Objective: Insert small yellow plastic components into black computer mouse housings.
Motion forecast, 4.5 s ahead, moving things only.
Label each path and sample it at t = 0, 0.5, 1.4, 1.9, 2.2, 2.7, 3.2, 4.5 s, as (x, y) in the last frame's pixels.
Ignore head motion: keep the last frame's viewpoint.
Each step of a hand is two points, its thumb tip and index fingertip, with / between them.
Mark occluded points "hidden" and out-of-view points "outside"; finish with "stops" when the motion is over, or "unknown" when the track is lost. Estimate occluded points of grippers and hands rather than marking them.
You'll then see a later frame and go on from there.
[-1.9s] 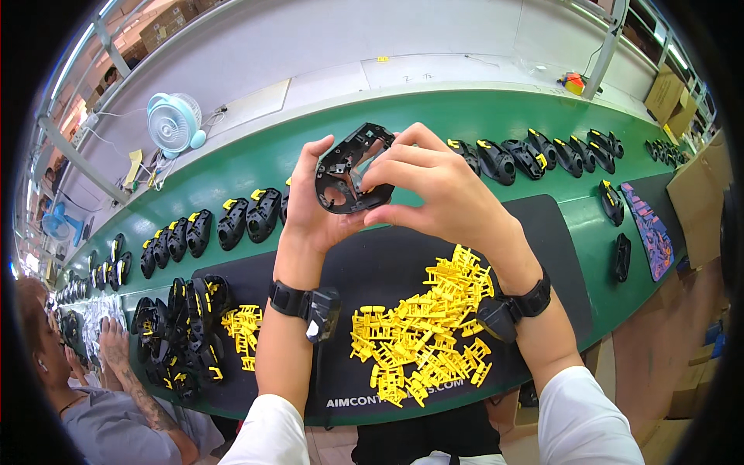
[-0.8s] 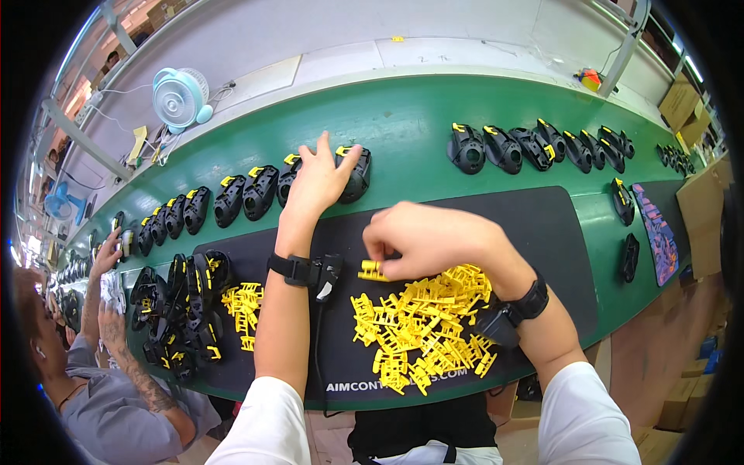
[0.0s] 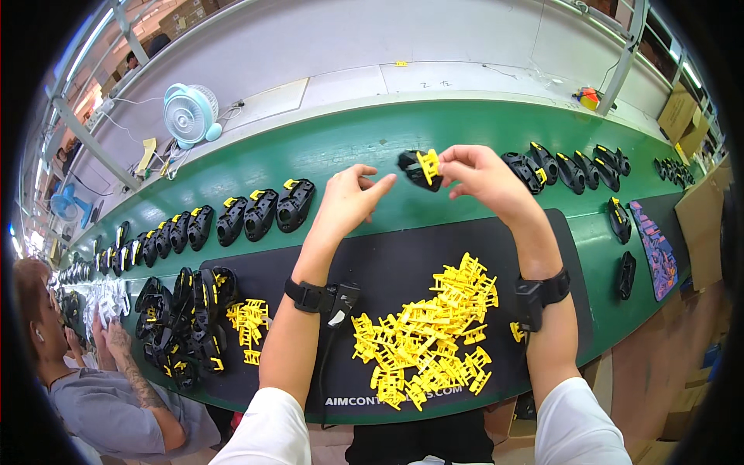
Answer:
black mouse housing: (418, 170) (382, 164) (405, 161) (418, 165) (417, 166) (406, 163) (391, 177) (339, 199)
yellow plastic clip: (429, 165) (453, 124) (420, 147) (425, 161) (425, 161) (415, 157) (410, 178) hidden
left hand: (385, 180)/(369, 171) (363, 146)/(376, 142) (423, 187)/(389, 120) (431, 193)/(398, 124) (430, 191)/(397, 126) (407, 169)/(391, 123) (383, 143)/(408, 125) (371, 195)/(336, 171)
right hand: (437, 165)/(434, 170) (451, 137)/(454, 134) (431, 151)/(430, 142) (430, 146)/(433, 140) (431, 148)/(432, 139) (432, 146)/(427, 136) (415, 180)/(419, 171) (377, 328)/(358, 317)

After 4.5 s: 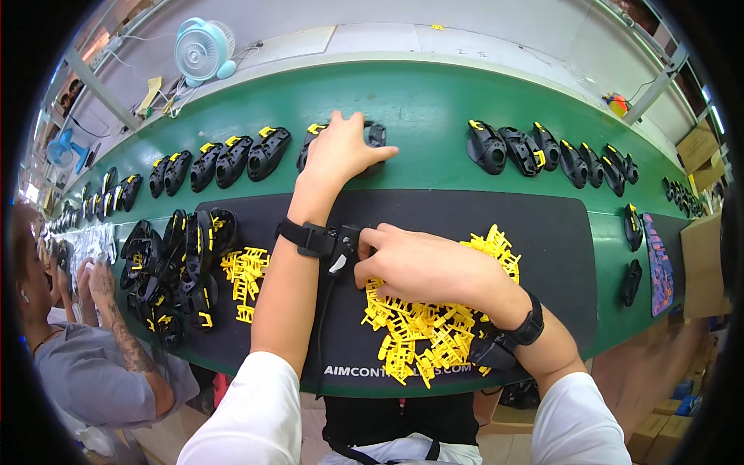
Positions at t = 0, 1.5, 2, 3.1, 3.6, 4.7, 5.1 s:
black mouse housing: (371, 144) (310, 148) stops
black mouse housing: (486, 146) (436, 121) (463, 129) (479, 129) (472, 125) (421, 140) (369, 144)
yellow plastic clip: hidden (480, 116) (466, 121) (475, 125) (457, 132) hidden hidden
left hand: (395, 149)/(359, 119) (417, 116)/(418, 94) (457, 146)/(451, 103) (452, 132)/(457, 100) (419, 80)/(449, 83) (391, 89)/(444, 123) (377, 147)/(347, 122)
right hand: (388, 294)/(368, 279) (487, 121)/(481, 117) (480, 122)/(482, 114) (488, 116)/(491, 114) (476, 126)/(476, 116) (419, 182)/(426, 153) (380, 274)/(359, 262)

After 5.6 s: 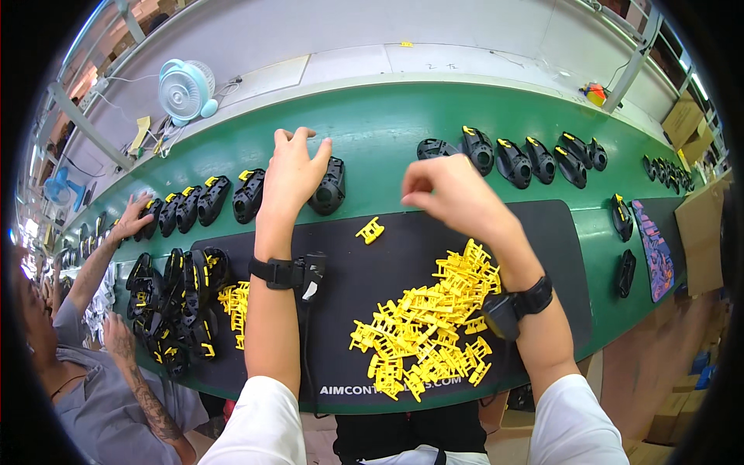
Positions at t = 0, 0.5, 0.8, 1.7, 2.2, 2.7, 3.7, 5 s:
black mouse housing: (437, 151) (437, 151) (437, 151) (432, 163) (395, 146) (425, 134) (425, 136) (377, 159)
yellow plastic clip: (371, 230) (372, 230) (398, 184) (449, 122) (450, 124) (436, 131) (431, 128) hidden
left hand: (327, 143)/(308, 136) (367, 237)/(357, 218) (392, 200)/(392, 197) (391, 192)/(417, 172) (397, 159)/(389, 144) (388, 131)/(397, 95) (402, 127)/(407, 95) (352, 115)/(406, 138)
right hand: (409, 204)/(408, 196) (411, 207)/(415, 192) (398, 193)/(398, 179) (445, 120)/(434, 113) (456, 119)/(435, 108) (445, 134)/(444, 120) (442, 127)/(440, 110) (386, 209)/(398, 179)

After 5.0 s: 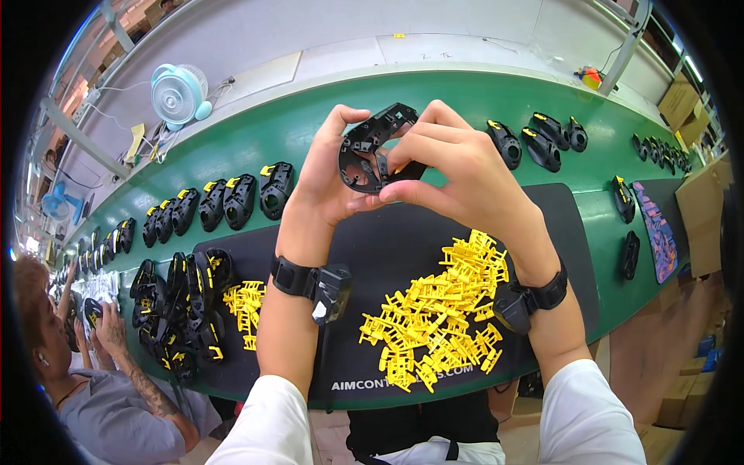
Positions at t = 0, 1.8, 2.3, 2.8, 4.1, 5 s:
black mouse housing: (379, 149) (287, 178) stops
black mouse housing: hidden (383, 142) (374, 122) (380, 121) (433, 120) (413, 136)
yellow plastic clip: hidden (423, 207) (445, 219) (448, 248) (433, 111) (422, 142)
left hand: (352, 106)/(407, 127) (385, 155)/(366, 134) (351, 108)/(380, 111) (341, 97)/(379, 93) (433, 144)/(394, 77) (385, 101)/(406, 75)
right hand: (392, 198)/(402, 167) (435, 206)/(441, 197) (445, 217)/(454, 207) (461, 246)/(463, 234) (447, 104)/(447, 94) (428, 142)/(433, 129)

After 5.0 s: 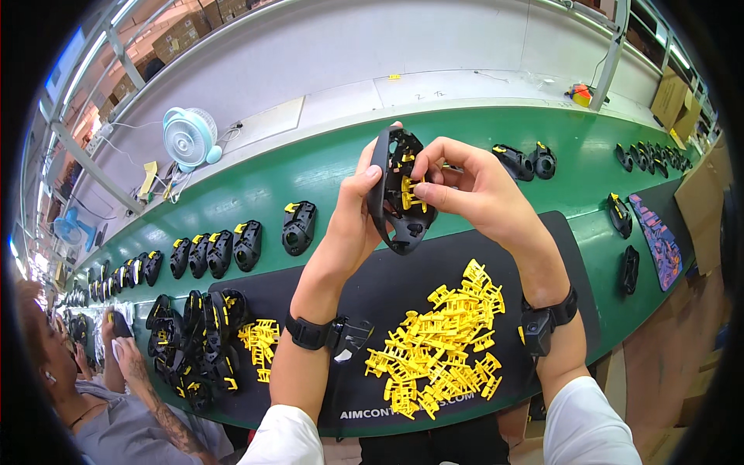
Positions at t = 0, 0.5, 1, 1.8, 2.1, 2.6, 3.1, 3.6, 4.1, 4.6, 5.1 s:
black mouse housing: (400, 191) (387, 185) (368, 201) (292, 229) stops
black mouse housing: (453, 189) (453, 189) (453, 189) (453, 189) (400, 199) (445, 184) (443, 178) (408, 193) (365, 205) (379, 197) (350, 213)
yellow plastic clip: (410, 193) (403, 189) (385, 216) hidden hidden hidden hidden hidden hidden hidden hidden
yellow plastic clip: hidden hidden hidden (421, 275) (409, 221) (421, 170) (415, 172) (413, 196) (389, 199) (386, 199) hidden
left hand: (373, 161)/(395, 129) (343, 148)/(400, 137) (342, 159)/(374, 176) (411, 230)/(410, 198) (393, 208)/(375, 188) (419, 207)/(396, 133) (411, 204)/(390, 132) (372, 174)/(398, 138) (336, 153)/(400, 138) (354, 153)/(391, 169) (377, 217)/(360, 180)
right hand: (416, 193)/(420, 180) (408, 197)/(412, 176) (384, 239)/(389, 215) (434, 273)/(430, 270) (417, 217)/(414, 208) (427, 165)/(429, 160) (427, 168)/(431, 161) (416, 189)/(419, 185) (396, 230)/(399, 193) (389, 231)/(398, 207) (411, 283)/(398, 285)

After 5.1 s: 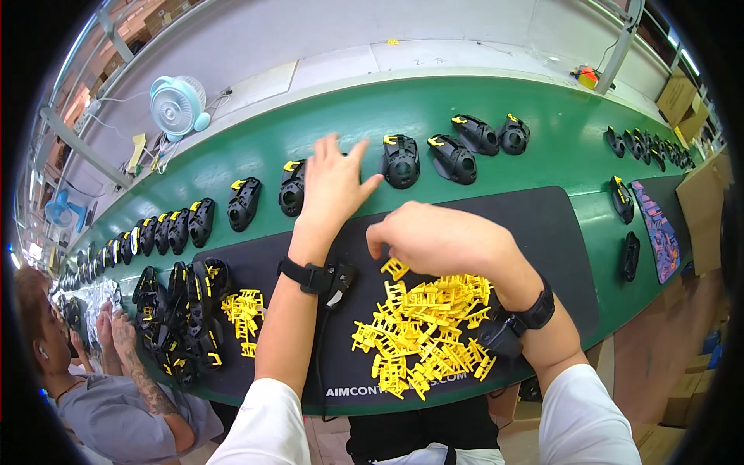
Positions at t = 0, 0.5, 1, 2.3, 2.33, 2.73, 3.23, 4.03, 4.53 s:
black mouse housing: (340, 166) (310, 185) stops
black mouse housing: (400, 160) (400, 160) (394, 159) (413, 125) (413, 126) (408, 128) (399, 135) (326, 155) (329, 179)
yellow plastic clip: (395, 269) (418, 191) (421, 149) (410, 123) (410, 126) (404, 130) (402, 139) (373, 146) hidden
left hand: (369, 182)/(352, 142) (399, 198)/(392, 166) (396, 190)/(379, 167) (417, 145)/(384, 94) (419, 145)/(386, 92) (423, 147)/(393, 90) (354, 101)/(372, 83) (322, 91)/(394, 97) (342, 119)/(381, 135)
right hand: (403, 252)/(389, 254) (424, 184)/(414, 179) (429, 147)/(424, 139) (424, 122)/(426, 110) (423, 121)/(426, 110) (419, 124)/(420, 115) (414, 130)/(409, 120) (386, 184)/(386, 152) (377, 208)/(376, 180)

